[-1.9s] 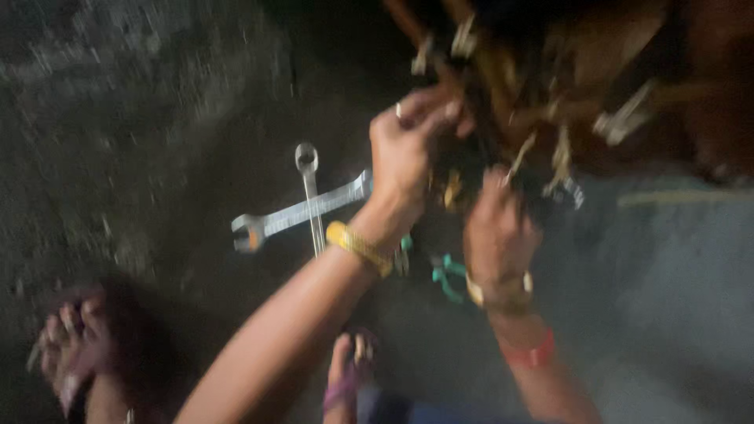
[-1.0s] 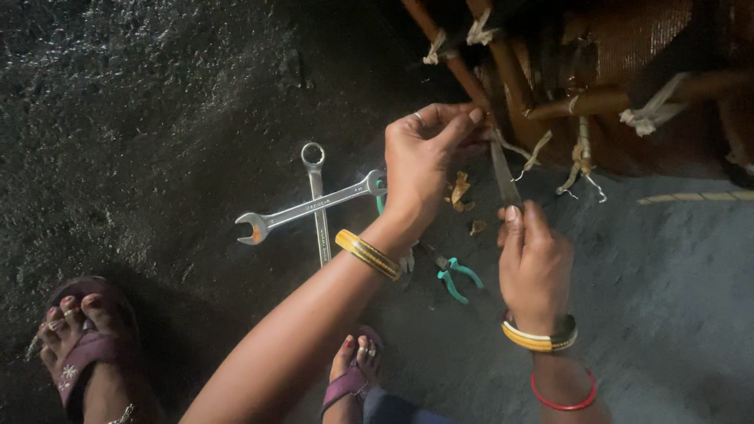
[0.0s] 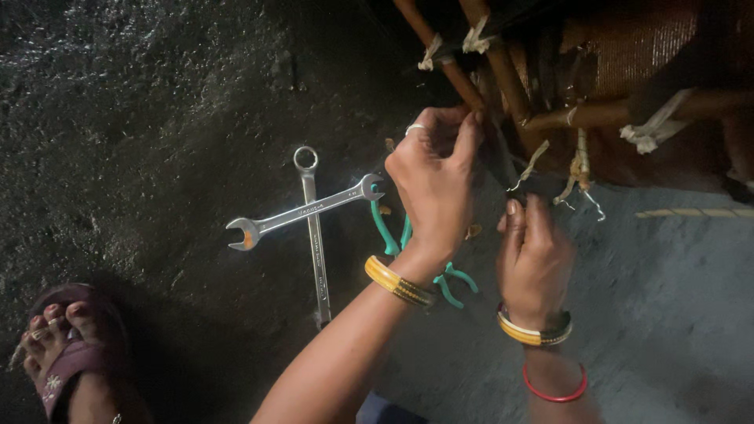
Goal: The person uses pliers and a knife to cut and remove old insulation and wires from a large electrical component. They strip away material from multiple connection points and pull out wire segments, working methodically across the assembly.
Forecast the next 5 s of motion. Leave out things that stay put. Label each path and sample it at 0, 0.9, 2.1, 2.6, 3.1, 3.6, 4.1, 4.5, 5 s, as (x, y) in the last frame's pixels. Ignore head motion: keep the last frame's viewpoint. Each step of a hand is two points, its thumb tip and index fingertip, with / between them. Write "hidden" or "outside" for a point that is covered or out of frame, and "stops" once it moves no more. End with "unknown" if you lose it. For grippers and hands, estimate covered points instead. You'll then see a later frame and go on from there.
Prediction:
black-handled knife: (514, 191) (502, 153) (440, 190) (371, 116) (362, 100) (366, 116) (363, 101) (365, 98) (406, 115)
left hand: (471, 116)/(465, 118) (464, 109)/(465, 89) (440, 196)/(457, 188) (393, 127)/(419, 93) (387, 103)/(409, 87) (404, 124)/(422, 82) (409, 115)/(426, 82) (397, 103)/(415, 85) (445, 133)/(434, 135)
right hand: (514, 205)/(516, 206) (499, 164)/(505, 171) (427, 232)/(416, 212) (492, 183)/(500, 164) (496, 164)/(506, 149) (498, 159)/(507, 147) (504, 162)/(509, 148) (498, 161)/(502, 146) (506, 157)/(508, 149)

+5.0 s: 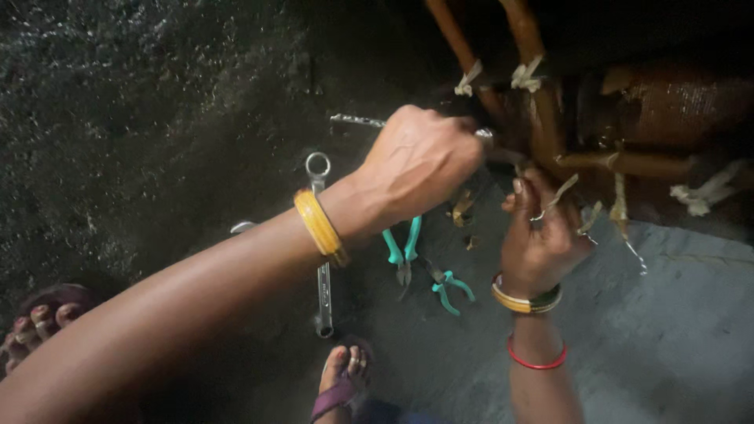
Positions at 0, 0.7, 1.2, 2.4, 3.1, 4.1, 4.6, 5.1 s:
black-handled knife: (430, 135) (463, 175) (477, 167) (450, 173) (468, 172) (456, 165) (447, 174) (472, 146)
left hand: (467, 156)/(456, 157) (511, 160)/(483, 141) (501, 162)/(482, 135) (493, 137)/(496, 142) (499, 147)/(483, 145) (482, 146)/(474, 122) (475, 142)/(478, 140) (492, 138)/(495, 135)
right hand: (524, 183)/(526, 176) (510, 227)/(512, 219) (493, 257)/(495, 250) (493, 266)/(494, 262) (480, 270)/(480, 261) (479, 276)/(480, 272) (486, 277)/(487, 271) (481, 282)/(484, 284)

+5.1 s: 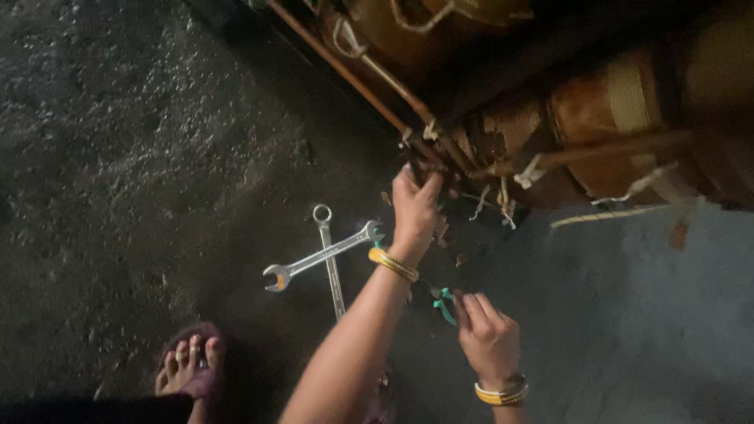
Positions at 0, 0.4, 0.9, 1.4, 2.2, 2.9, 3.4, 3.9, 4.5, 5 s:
black-handled knife: (422, 183) (417, 206) (419, 207) (484, 256) (453, 221) (469, 228) (456, 198) (486, 223) (479, 222) (488, 255)
left hand: (436, 174)/(438, 171) (436, 181)/(442, 181) (433, 185)/(439, 176) (427, 177)/(437, 168) (423, 173)/(430, 171) (425, 173)/(425, 167) (424, 170)/(421, 167) (428, 163)/(420, 167) (421, 167)/(415, 164) (415, 184)/(414, 186)
right hand: (456, 297)/(460, 298) (458, 292)/(460, 286) (451, 251)/(448, 224) (477, 272)/(481, 269) (457, 229)/(461, 214) (470, 232)/(479, 229) (473, 223)/(478, 219) (487, 227)/(496, 219) (484, 223)/(486, 227) (494, 266)/(508, 273)

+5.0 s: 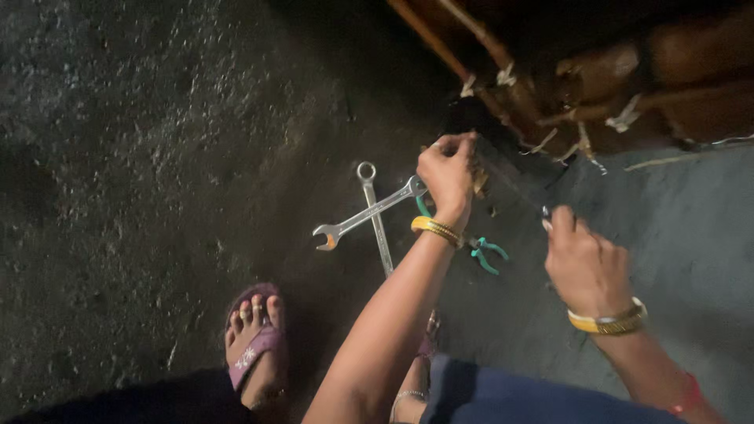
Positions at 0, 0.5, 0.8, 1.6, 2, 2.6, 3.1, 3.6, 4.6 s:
black-handled knife: (544, 213) (485, 269) (491, 279) (494, 277) (496, 279) (522, 232) (521, 202) (502, 243) (534, 205)
left hand: (466, 137)/(464, 139) (489, 139)/(495, 138) (494, 141)/(494, 145) (501, 142)/(507, 142) (497, 144)/(503, 148) (498, 135)/(500, 138) (495, 134)/(494, 140) (491, 136)/(493, 139) (488, 133)/(495, 129)
right hand: (550, 225)/(565, 232) (497, 282)/(503, 283) (496, 288)/(501, 287) (504, 292)/(509, 288) (507, 296)/(510, 291) (525, 252)/(521, 249) (521, 211)/(528, 206) (500, 250)/(494, 255) (532, 218)/(527, 213)

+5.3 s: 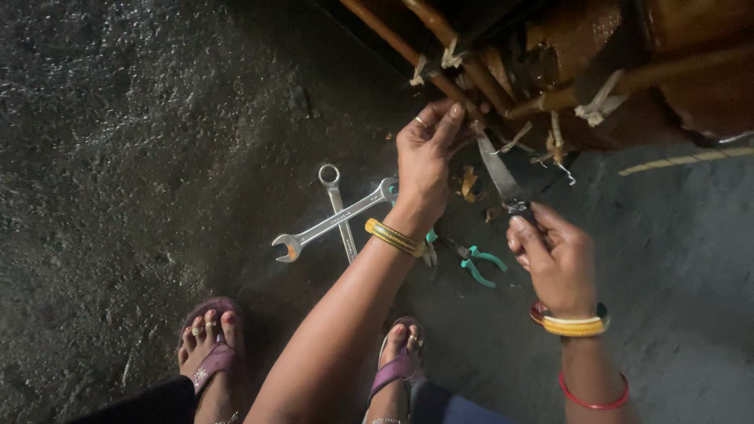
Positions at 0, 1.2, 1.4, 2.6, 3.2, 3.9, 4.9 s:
black-handled knife: (515, 204) (499, 184) (482, 190) (492, 246) (505, 161) (508, 146) (498, 248)
left hand: (456, 110)/(465, 107) (461, 107)/(468, 108) (464, 101)/(471, 104) (471, 125)/(470, 117) (470, 113)/(481, 105) (465, 106)/(469, 100) (457, 120)/(466, 109)
right hand: (513, 218)/(505, 216) (498, 201)/(493, 203) (483, 202)/(481, 221) (479, 252)/(489, 248) (498, 189)/(508, 159) (506, 160)/(511, 156) (494, 259)/(504, 264)

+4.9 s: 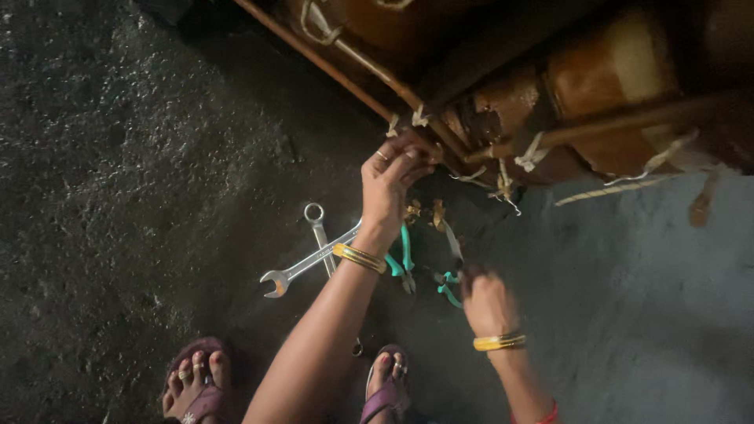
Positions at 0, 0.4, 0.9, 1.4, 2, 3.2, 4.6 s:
black-handled knife: (461, 261) (423, 256) stops
left hand: (409, 151)/(416, 140) (421, 150)/(421, 146) (425, 147)/(427, 144) (420, 146)/(424, 140) (425, 150)/(433, 151) (433, 163)/(437, 161) (439, 149)/(445, 143)
right hand: (462, 272)/(472, 275) (445, 172)/(449, 157) (449, 211)/(466, 197) (445, 155)/(440, 165) (452, 154)/(444, 171) (444, 171)/(442, 167) (457, 156)/(451, 154)

